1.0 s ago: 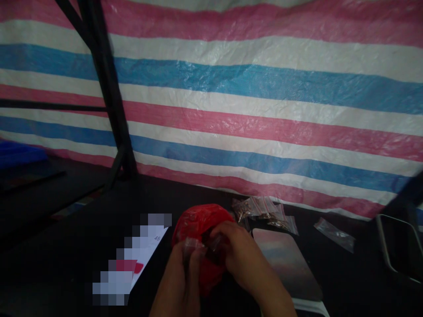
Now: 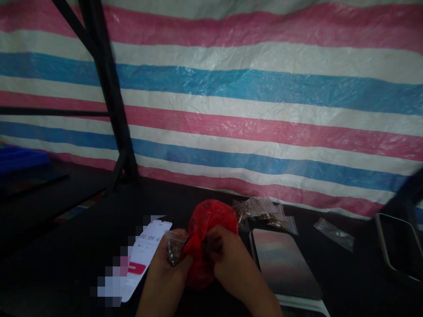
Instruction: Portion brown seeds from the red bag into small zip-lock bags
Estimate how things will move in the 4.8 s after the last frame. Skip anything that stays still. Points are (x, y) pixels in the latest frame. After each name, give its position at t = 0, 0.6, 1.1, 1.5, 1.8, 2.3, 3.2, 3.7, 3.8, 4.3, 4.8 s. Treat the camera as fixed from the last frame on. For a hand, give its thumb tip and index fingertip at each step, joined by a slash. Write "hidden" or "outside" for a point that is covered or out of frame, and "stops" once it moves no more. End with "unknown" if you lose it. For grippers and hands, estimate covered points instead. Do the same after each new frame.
red plastic bag of seeds: (210, 238) (207, 234) (207, 236) (210, 238) (210, 238) (210, 238) (204, 237) (207, 243) (207, 243) (202, 245) (214, 239)
small clear plastic scoop cup: (211, 246) (209, 241) (208, 242) (205, 233) (198, 241) (206, 225) (206, 240) hidden hidden hidden (217, 230)
small clear zip-lock bag: (175, 247) (169, 247) (166, 246) (182, 246) (189, 249) (187, 249) (174, 246) (184, 253) (185, 255) (163, 246) (184, 250)
left hand: (194, 248)/(184, 234) (188, 243)/(177, 229) (190, 238)/(175, 228) (199, 237)/(191, 229) (203, 241)/(199, 235) (199, 238)/(196, 232) (191, 242)/(184, 236) (194, 259)/(183, 245) (198, 259)/(184, 243) (190, 248)/(179, 234) (201, 251)/(197, 244)
right hand: (219, 261)/(203, 245) (219, 255)/(203, 238) (217, 257)/(202, 242) (214, 245)/(197, 227) (209, 247)/(178, 238) (218, 227)/(199, 220) (230, 250)/(210, 238) (232, 248)/(212, 235) (231, 252)/(209, 238) (222, 263)/(199, 247) (224, 241)/(210, 226)

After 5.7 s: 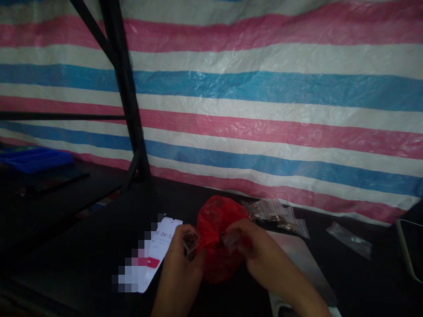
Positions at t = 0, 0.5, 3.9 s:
red plastic bag of seeds: (221, 236) (231, 233) (231, 233)
small clear plastic scoop cup: (231, 240) (227, 258) hidden
small clear zip-lock bag: (190, 245) hidden (219, 285)
right hand: (243, 245)/(225, 234) (234, 277)/(219, 261) (234, 267)/(233, 259)

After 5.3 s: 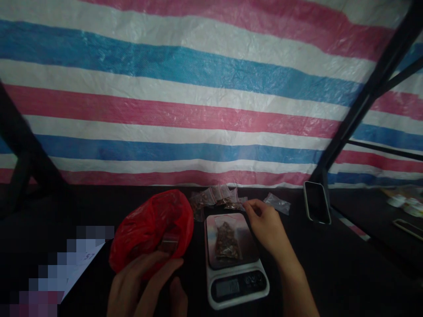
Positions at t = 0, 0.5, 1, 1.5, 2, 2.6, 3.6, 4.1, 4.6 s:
small clear zip-lock bag: (226, 241) (226, 241) (224, 235) (215, 233) (205, 236) (200, 234) (198, 234) (196, 236) (257, 202)
right hand: (244, 201)/(240, 209) (236, 211)/(232, 216) (228, 213)/(227, 217) (216, 209)/(218, 206) (207, 209)/(211, 206) (201, 211)/(208, 206) (194, 215)/(201, 204) (191, 221)/(197, 211) (264, 195)/(264, 195)

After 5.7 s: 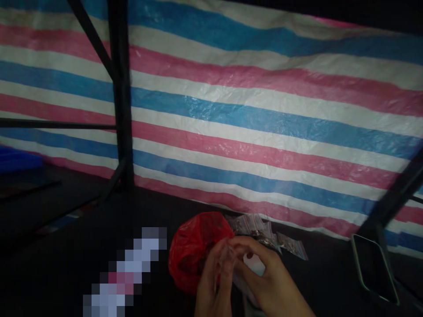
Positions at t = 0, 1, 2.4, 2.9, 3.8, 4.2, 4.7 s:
red plastic bag of seeds: (197, 249) (197, 249) (212, 270) (216, 268) (216, 254) stops
small clear plastic scoop cup: hidden hidden (222, 288) (221, 282) (221, 272) (219, 273) (222, 265)
small clear zip-lock bag: (228, 267) (177, 248) (185, 279) (189, 273) (183, 252) (181, 250) (178, 256)
left hand: (229, 254)/(228, 241) (186, 242)/(173, 234) (193, 287)/(183, 249) (198, 272)/(194, 251) (203, 253)/(197, 245) (200, 249)/(195, 243) (195, 250)/(191, 247)
right hand: (231, 258)/(224, 252) (214, 261)/(208, 248) (231, 301)/(213, 287) (234, 290)/(217, 279) (228, 285)/(214, 268) (226, 289)/(212, 268) (225, 290)/(209, 271)

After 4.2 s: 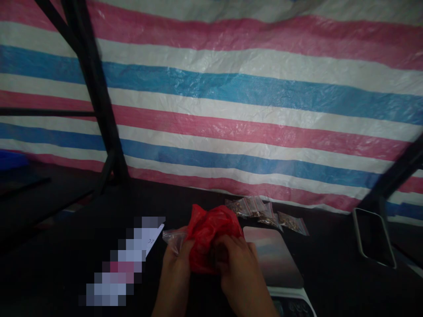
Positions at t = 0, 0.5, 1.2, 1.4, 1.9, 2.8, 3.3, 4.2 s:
red plastic bag of seeds: (211, 238) (211, 239) (221, 243) (221, 243) (221, 243) (221, 243) (221, 243) (211, 244)
small clear plastic scoop cup: (220, 254) (222, 248) (225, 237) (210, 238) (207, 250) (199, 246) (221, 226) (223, 250)
small clear zip-lock bag: (174, 239) (171, 245) (185, 245) (193, 248) (201, 257) (193, 253) (190, 250) (172, 247)
left hand: (197, 235)/(193, 229) (193, 236)/(190, 233) (195, 237)/(192, 227) (199, 244)/(201, 232) (200, 256)/(207, 245) (205, 244)/(205, 243) (207, 243)/(201, 244) (187, 252)/(179, 240)
right hand: (227, 269)/(212, 251) (226, 270)/(210, 254) (224, 244)/(218, 232) (213, 247)/(207, 228) (220, 265)/(192, 243) (211, 248)/(189, 240) (228, 235)/(220, 221) (237, 262)/(217, 247)

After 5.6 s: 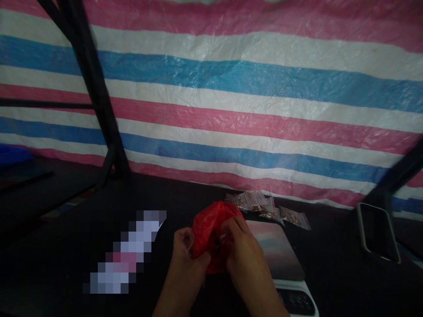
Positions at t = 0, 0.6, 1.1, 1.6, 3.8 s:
red plastic bag of seeds: (215, 234) (215, 234) (207, 237) stops
small clear zip-lock bag: (188, 242) (181, 241) (178, 243) (175, 238) (169, 237)
left hand: (205, 251)/(198, 231) (201, 251)/(190, 231) (196, 250)/(186, 233) (195, 254)/(194, 235) (191, 248)/(187, 240)
right hand: (238, 256)/(216, 233) (230, 257)/(213, 233) (229, 257)/(211, 231) (225, 253)/(211, 232) (222, 255)/(209, 235)

